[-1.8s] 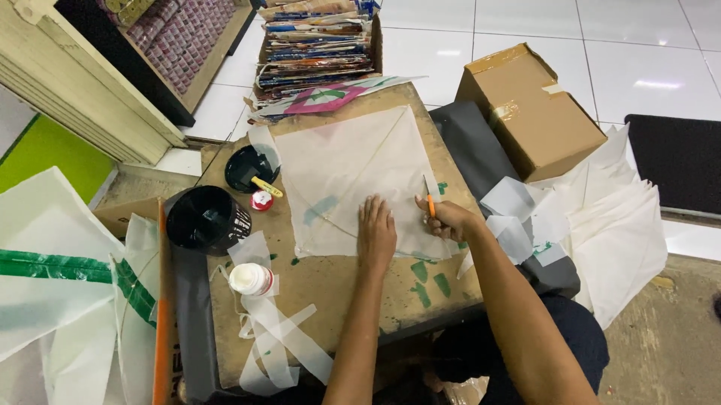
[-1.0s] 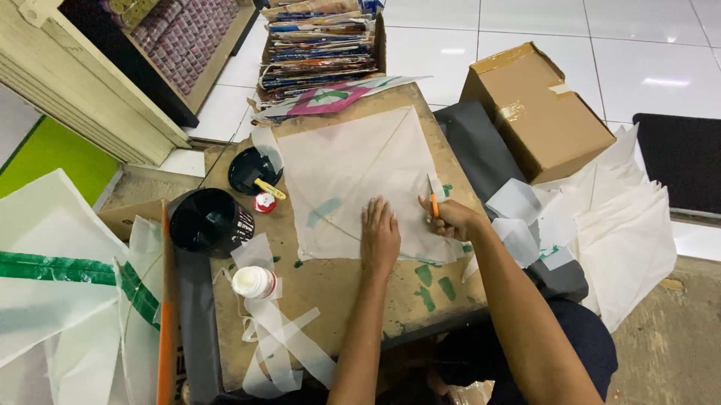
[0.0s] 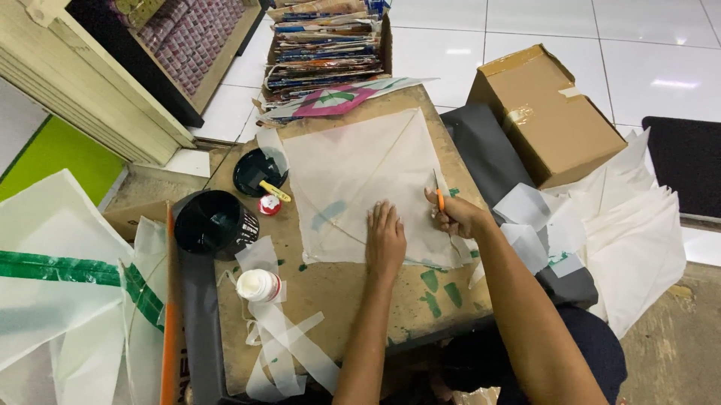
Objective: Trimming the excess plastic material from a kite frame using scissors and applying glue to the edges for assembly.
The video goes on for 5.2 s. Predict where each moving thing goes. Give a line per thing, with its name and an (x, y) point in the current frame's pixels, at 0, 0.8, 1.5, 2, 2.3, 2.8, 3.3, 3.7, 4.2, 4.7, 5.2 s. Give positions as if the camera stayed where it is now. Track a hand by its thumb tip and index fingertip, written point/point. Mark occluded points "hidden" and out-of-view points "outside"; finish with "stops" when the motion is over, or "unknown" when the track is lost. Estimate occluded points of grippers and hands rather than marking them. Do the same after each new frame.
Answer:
orange-handled scissors: (439, 195) (438, 192) (439, 188) (439, 186) (439, 183) (441, 186) (459, 221) (464, 224) (485, 219) stops
white plastic kite: (365, 186) (364, 186) (365, 186) (366, 185) (366, 186) (366, 186) (367, 199) (369, 218) stops
translucent plastic offcut strip: hidden hidden hidden hidden hidden hidden (446, 212) (452, 220) stops
left hand: (400, 220)/(395, 207) (398, 219)/(394, 207) (396, 220)/(394, 206) (396, 219)/(393, 206) (396, 220)/(393, 207) (395, 220)/(393, 207) (403, 235)/(394, 215) (411, 255)/(399, 235) (429, 265)/(420, 244) (433, 274)/(429, 250) (435, 273)/(426, 251)
right hand: (422, 192)/(436, 211) (422, 190)/(437, 208) (423, 187)/(436, 205) (423, 188)/(436, 204) (422, 182)/(435, 202) (426, 182)/(437, 204) (447, 211)/(456, 232) (459, 211)/(453, 235) (474, 206)/(471, 230) (454, 213)/(455, 225) (453, 215)/(455, 228)

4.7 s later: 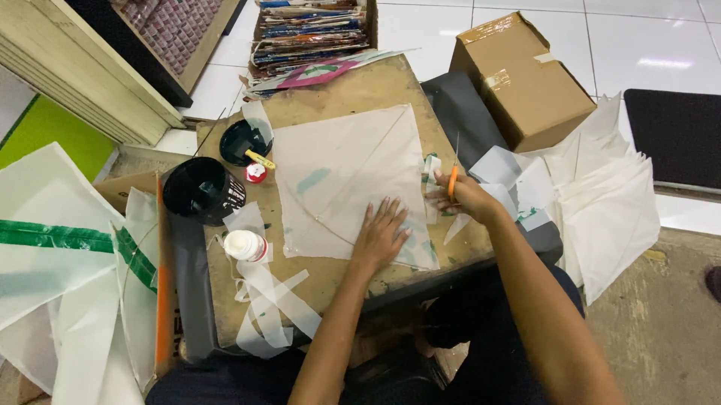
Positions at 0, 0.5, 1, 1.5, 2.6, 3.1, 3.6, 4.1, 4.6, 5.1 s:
orange-handled scissors: (454, 173) (455, 174) (456, 173) (439, 194) (439, 192) (432, 188) (429, 184) (452, 173) (450, 165) (434, 192)
translucent plastic offcut strip: (431, 183) (431, 183) (430, 185) (430, 183) (445, 156) (445, 155) (447, 153) (447, 149) (461, 141) (461, 142)
left hand: (411, 230)/(407, 210) (412, 229)/(405, 210) (426, 226)/(423, 206) (404, 202)/(401, 188) (397, 195)/(386, 180) (392, 194)/(385, 182) (389, 193)/(384, 182) stops
right hand: (428, 170)/(432, 185) (428, 173)/(432, 188) (440, 165)/(432, 186) (432, 174)/(433, 209) (424, 182)/(432, 212) (417, 183)/(424, 211) (412, 182)/(419, 203) (445, 155)/(435, 186) (453, 144)/(440, 179) (419, 187)/(431, 211)

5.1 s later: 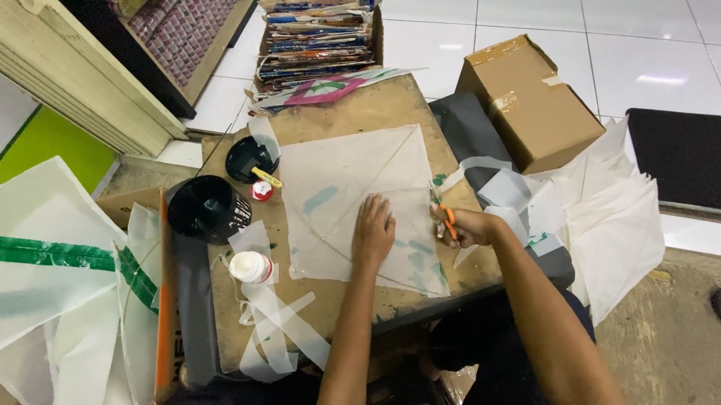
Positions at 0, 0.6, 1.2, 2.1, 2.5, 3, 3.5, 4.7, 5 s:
orange-handled scissors: (443, 214) (433, 208) (430, 204) (430, 203) (433, 202) (432, 201) (439, 194) (443, 209) (435, 205)
right hand: (428, 209)/(440, 233) (416, 211)/(429, 232) (416, 214)/(431, 226) (416, 219)/(437, 213) (417, 219)/(436, 214) (415, 217)/(434, 220) (428, 192)/(435, 211) (426, 206)/(436, 232) (423, 211)/(433, 229)

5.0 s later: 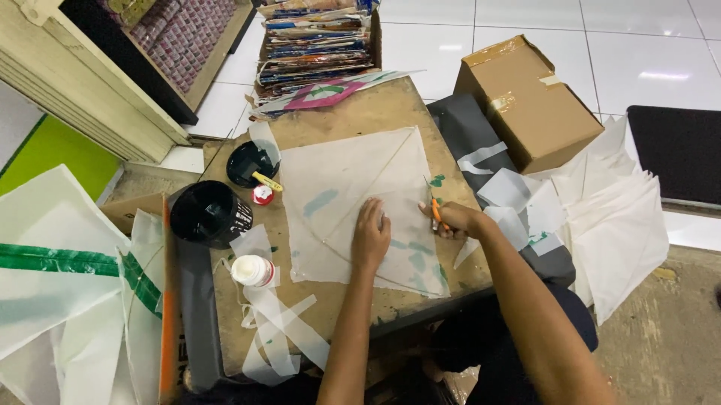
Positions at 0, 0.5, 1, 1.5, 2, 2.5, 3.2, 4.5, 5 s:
orange-handled scissors: (434, 206) (429, 205) (429, 204) (432, 203) (431, 201) (428, 197) (429, 194) (430, 190) (429, 189)
left hand: (385, 217)/(382, 202) (386, 216)/(382, 202) (386, 216)/(382, 202) (383, 216)/(380, 201) (383, 215)/(381, 201) (383, 215)/(381, 201) (381, 213)/(379, 200) (385, 185)/(383, 172) (384, 184)/(382, 173)
right hand: (422, 212)/(432, 229) (419, 211)/(428, 228) (415, 211)/(430, 228) (421, 210)/(432, 226) (420, 208)/(429, 220) (416, 203)/(429, 218) (416, 200)/(430, 215) (414, 197)/(430, 211) (418, 197)/(430, 207)

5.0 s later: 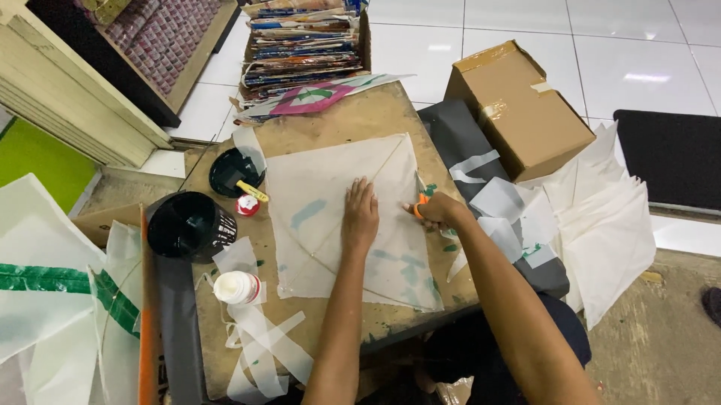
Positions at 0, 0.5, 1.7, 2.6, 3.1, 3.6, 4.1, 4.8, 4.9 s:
orange-handled scissors: (421, 199) (418, 194) (445, 191) (450, 220) (448, 216) (449, 233) (431, 255) (459, 237) (456, 237)
white plastic kite: (346, 217) (346, 219) (347, 218) (349, 218) (349, 223) (350, 229) (347, 236) (375, 227) (374, 228)
left hand: (375, 195)/(373, 183) (374, 194)/(372, 184) (387, 205)/(384, 192) (397, 221)/(390, 203) (391, 242)/(384, 223) (385, 268)/(378, 247) (366, 279)/(353, 255) (378, 273)/(368, 248) (379, 273)/(369, 248)
right hand: (411, 208)/(423, 218) (407, 204)/(423, 213) (436, 180)/(439, 202) (438, 202)/(445, 230) (467, 242)/(472, 224) (449, 241)/(455, 225) (411, 255)/(426, 250) (433, 231)/(443, 232) (435, 238)/(447, 231)

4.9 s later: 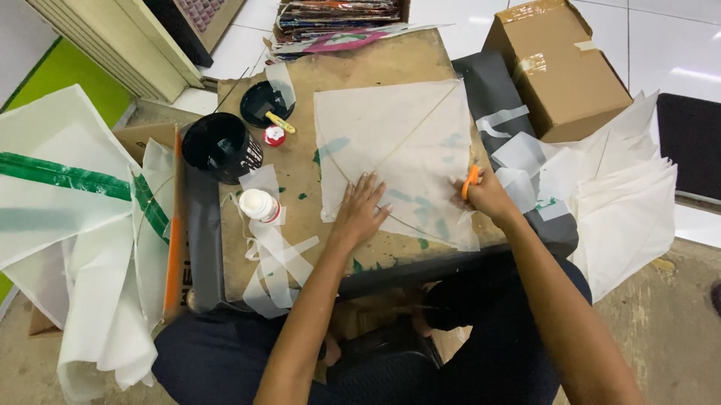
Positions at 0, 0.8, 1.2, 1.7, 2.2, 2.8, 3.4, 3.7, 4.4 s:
orange-handled scissors: (472, 174) (468, 180) (465, 170) (460, 168) (456, 168) (454, 174) stops
white plastic kite: (394, 159) (375, 149) (374, 148) (373, 151) (371, 152) (373, 149) (382, 143) stops
white glue jar: (259, 206) (259, 206) (259, 206) (259, 206) (259, 206) (259, 206) (259, 206) (263, 203) (295, 202)
left hand: (392, 206)/(386, 184) (347, 190)/(350, 167) (372, 195)/(367, 173) (383, 193)/(380, 174) (403, 184)/(404, 164) (389, 185)/(389, 166) (296, 197)/(296, 178) (265, 213)/(253, 191) (302, 218)/(264, 175)
right hand: (451, 180)/(464, 178) (461, 218)/(487, 181) (462, 204)/(493, 159) (462, 177)/(481, 172) (462, 181)/(481, 164) (434, 175)/(442, 163) (336, 194)/(336, 178) (319, 205)/(314, 188) (314, 211)/(305, 192)

